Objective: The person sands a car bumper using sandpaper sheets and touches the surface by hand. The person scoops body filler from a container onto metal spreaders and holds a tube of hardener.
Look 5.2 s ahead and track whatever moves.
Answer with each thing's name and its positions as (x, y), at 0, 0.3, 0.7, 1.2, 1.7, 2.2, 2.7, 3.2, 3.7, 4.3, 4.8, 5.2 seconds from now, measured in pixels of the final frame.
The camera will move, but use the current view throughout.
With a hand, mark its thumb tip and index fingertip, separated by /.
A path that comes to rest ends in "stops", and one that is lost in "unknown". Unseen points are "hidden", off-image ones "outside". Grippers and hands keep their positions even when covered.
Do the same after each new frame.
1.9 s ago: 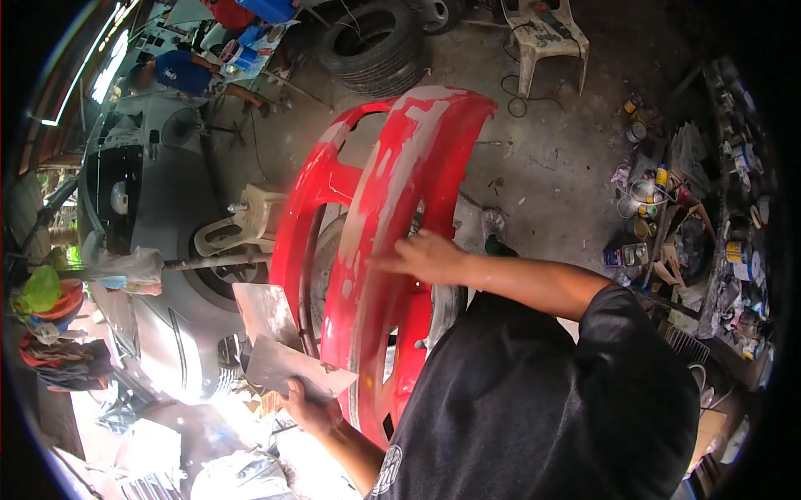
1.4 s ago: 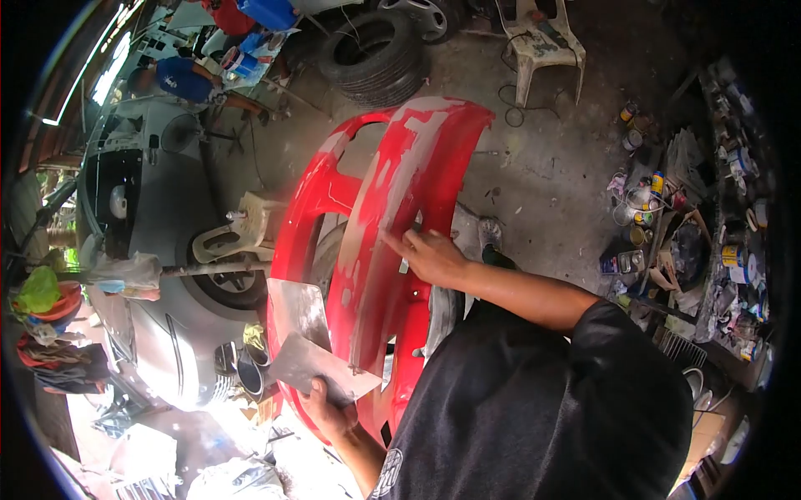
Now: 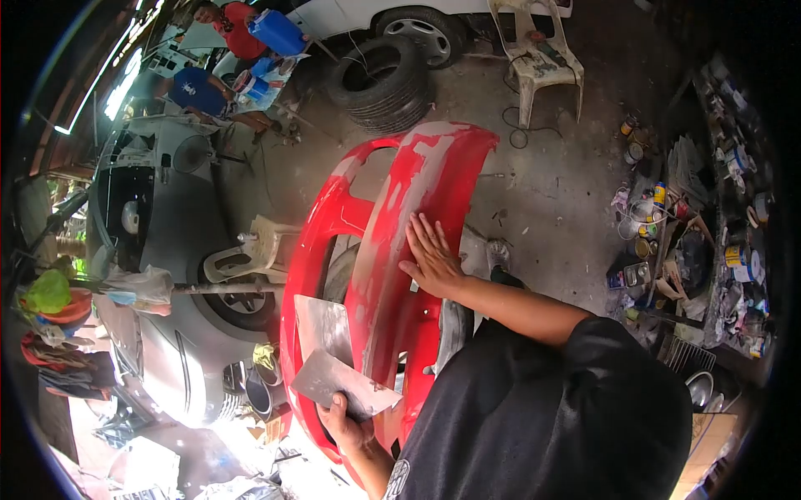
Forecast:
metal spreader with pink filler on its edge: (343, 384) (343, 391) (342, 391) (337, 395) (356, 392) (323, 408) (410, 345) (553, 158) (593, 91) (542, 16) (479, 36) (496, 14)
metal spreader smeared with filler: (323, 330) (320, 337) (320, 336) (315, 341) (340, 334) (292, 352) (382, 287) (601, 118) (610, 68) (564, 17) (514, 28) (492, 7)
left hand: (337, 395)/(327, 373) (337, 403)/(319, 378) (337, 403)/(320, 377) (330, 405)/(319, 382) (348, 405)/(338, 383) (320, 421)/(305, 397) (410, 356)/(401, 338) (552, 159)/(544, 155) (597, 91)/(587, 87) (553, 20)/(546, 24) (482, 35)/(467, 38) (503, 10)/(497, 20)
right hand: (402, 264)/(410, 223) (392, 279)/(399, 237) (379, 322)/(370, 282) (403, 260)/(408, 220) (394, 353)/(369, 334) (394, 347)/(371, 319) (434, 259)/(416, 263) (609, 110)/(603, 94) (610, 70)/(597, 38) (566, 20)/(571, 6) (518, 22)/(518, 20) (498, 0)/(497, 5)

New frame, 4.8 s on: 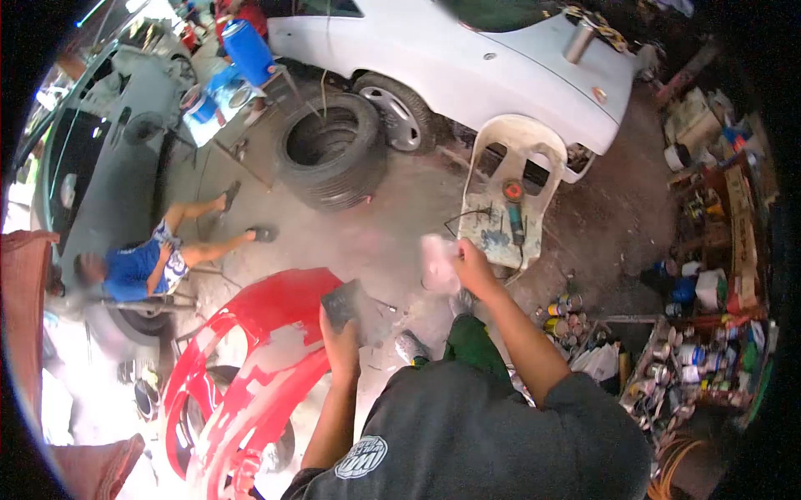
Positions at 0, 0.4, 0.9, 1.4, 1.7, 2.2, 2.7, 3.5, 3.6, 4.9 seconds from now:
metal spreader with pink filler on its edge: (352, 312) (407, 273) (401, 195) (387, 243) (394, 207) (403, 217) (413, 220) (427, 225) (415, 228) (426, 227)
metal spreader smeared with filler: (441, 265) (428, 229) (418, 176) (440, 140) (454, 243) (445, 248) (473, 244) (438, 198) (449, 224) (406, 195)
left hand: (352, 320)/(338, 304) (414, 282)/(405, 277) (428, 204)/(423, 206) (401, 252)/(378, 240) (408, 211)/(372, 194) (438, 230)/(410, 208) (445, 235)/(392, 202) (451, 250)/(406, 208) (444, 252)/(393, 209) (448, 247)/(395, 208)
right hand: (452, 258)/(456, 251) (446, 218)/(443, 219) (438, 194)/(424, 211) (459, 150)/(452, 153) (481, 258)/(451, 241) (459, 249)/(427, 232) (483, 238)/(456, 236) (438, 206)/(420, 192) (445, 229)/(428, 222) (431, 208)/(410, 203)

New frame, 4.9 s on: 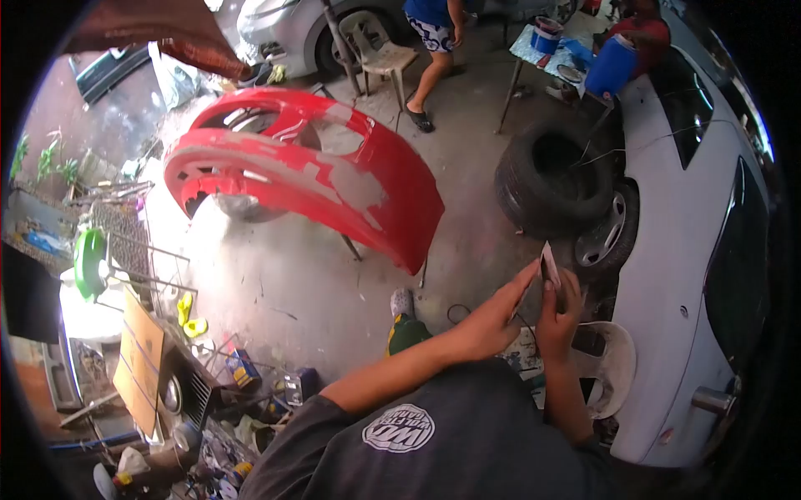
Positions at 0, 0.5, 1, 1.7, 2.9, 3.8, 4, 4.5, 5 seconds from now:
metal spreader with pink filler on its edge: (526, 295) (530, 281) (544, 313) (518, 288) (533, 325) (535, 279) (524, 329) (491, 289) (542, 285)
metal spreader smeared with filler: (551, 267) (545, 320) (577, 272) (597, 304) (572, 278) (543, 334) (577, 267) (582, 283) (534, 306)
left hand: (511, 322)/(536, 260) (519, 317)/(544, 260) (523, 340)/(558, 290) (502, 321)/(537, 263) (522, 341)/(543, 299) (520, 315)/(545, 261) (520, 334)/(518, 300) (487, 286)/(487, 282) (545, 290)/(542, 279)
right hand: (544, 295)/(544, 273) (539, 313)/(548, 293) (572, 284)/(577, 268) (585, 305)/(605, 279) (566, 295)/(567, 280) (538, 337)/(545, 316) (574, 281)/(576, 264) (596, 279)/(603, 267) (546, 285)/(549, 278)

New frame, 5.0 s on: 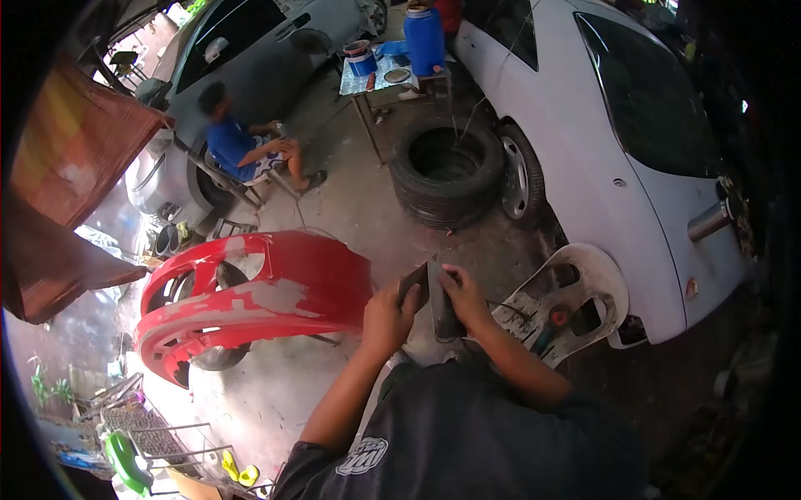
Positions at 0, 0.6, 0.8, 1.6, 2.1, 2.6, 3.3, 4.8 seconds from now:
metal spreader with pink filler on its edge: (414, 287) (455, 300) (464, 317) (415, 314) (400, 284) (397, 283) (429, 279) (339, 130)
metal spreader smeared with filler: (444, 300) (479, 303) (483, 317) (439, 303) (410, 333) (395, 336) (443, 251) (337, 101)
left hand: (417, 290)/(412, 283) (446, 325)/(451, 331) (428, 287)/(435, 302) (432, 324)/(426, 308) (411, 315)/(396, 263) (409, 319)/(397, 267) (440, 306)/(422, 253) (334, 137)/(330, 125)
right hand: (439, 278)/(444, 269) (480, 282)/(476, 282) (484, 295)/(478, 292) (445, 283)/(423, 282) (422, 339)/(406, 318) (406, 344)/(382, 326) (440, 265)/(435, 240) (338, 103)/(334, 101)

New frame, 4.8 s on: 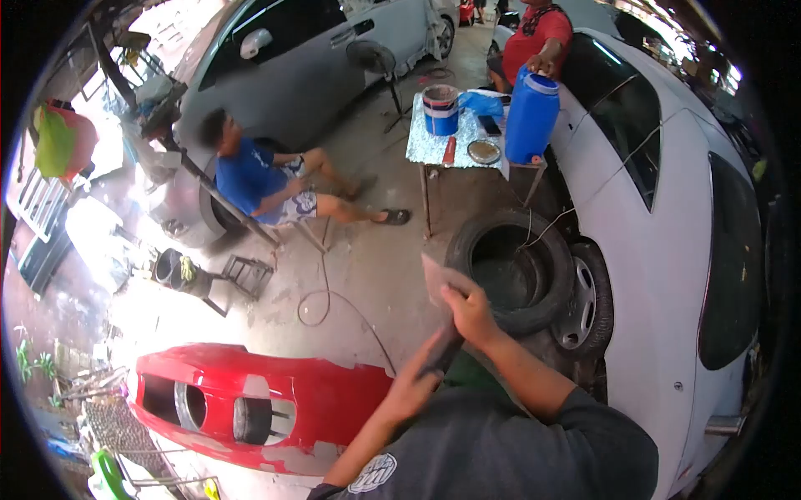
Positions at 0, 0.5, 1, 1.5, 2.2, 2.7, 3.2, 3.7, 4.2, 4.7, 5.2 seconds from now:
metal spreader with pink filler on its edge: (441, 352) (397, 264) (417, 204) (424, 186) (403, 165) (430, 163) (398, 163) (400, 149) (393, 152) (409, 122) (445, 125)
metal spreader smeared with filler: (442, 281) (418, 208) (424, 174) (439, 160) (425, 184) (452, 173) (416, 173) (410, 158) (400, 162) (416, 130) (446, 132)
left hand: (432, 368)/(425, 329) (373, 257)/(381, 253) (422, 210)/(415, 190) (430, 199)/(428, 174) (403, 165)/(401, 162) (404, 193)/(411, 196) (374, 165)/(379, 170) (373, 163)/(379, 161) (389, 159)/(390, 155) (407, 128)/(404, 125) (443, 128)/(445, 125)
right hand: (445, 289)/(437, 274) (424, 222)/(412, 203) (426, 187)/(414, 172) (436, 166)/(433, 152) (426, 168)/(428, 157) (457, 157)/(448, 159) (418, 158)/(412, 163) (421, 146)/(416, 152) (519, 170)/(543, 170) (507, 93)/(518, 87) (471, 93)/(476, 76)

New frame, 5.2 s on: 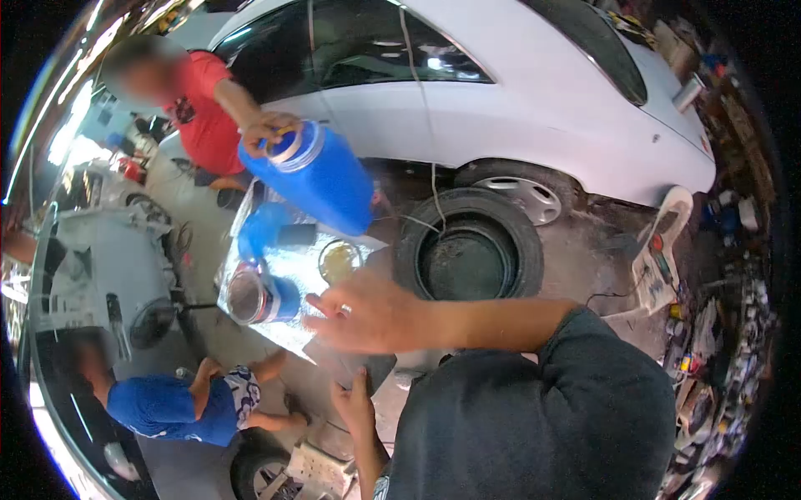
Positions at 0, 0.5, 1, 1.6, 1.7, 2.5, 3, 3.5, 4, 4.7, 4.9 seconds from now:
metal spreader with pink filler on its edge: (350, 361) (331, 333) (321, 359) (334, 368) (331, 351) (281, 338) (225, 436) (228, 438) (223, 425) (235, 442) (228, 438)
metal spreader smeared with filler: (367, 364) (346, 332) (347, 347) (339, 358) (335, 346) (288, 335) (232, 437) (235, 438) (230, 427) (242, 443) (235, 441)
left hand: (361, 370)/(348, 359) (338, 352)/(327, 340) (340, 378)/(348, 376) (318, 393)/(327, 388) (324, 394)/(334, 390) (363, 443)/(381, 439) (287, 471)/(298, 461) (227, 452)/(231, 439) (223, 436)/(225, 427) (240, 452)/(237, 442) (231, 450)/(231, 440)
right hand: (343, 338)/(315, 324) (543, 231)/(540, 221) (352, 347)/(339, 338) (340, 341)/(332, 336) (337, 328)/(327, 322) (289, 330)/(281, 316) (231, 438)/(228, 430) (225, 400)/(222, 386) (170, 320)/(158, 311) (373, 321)/(379, 314) (248, 375)/(239, 364)

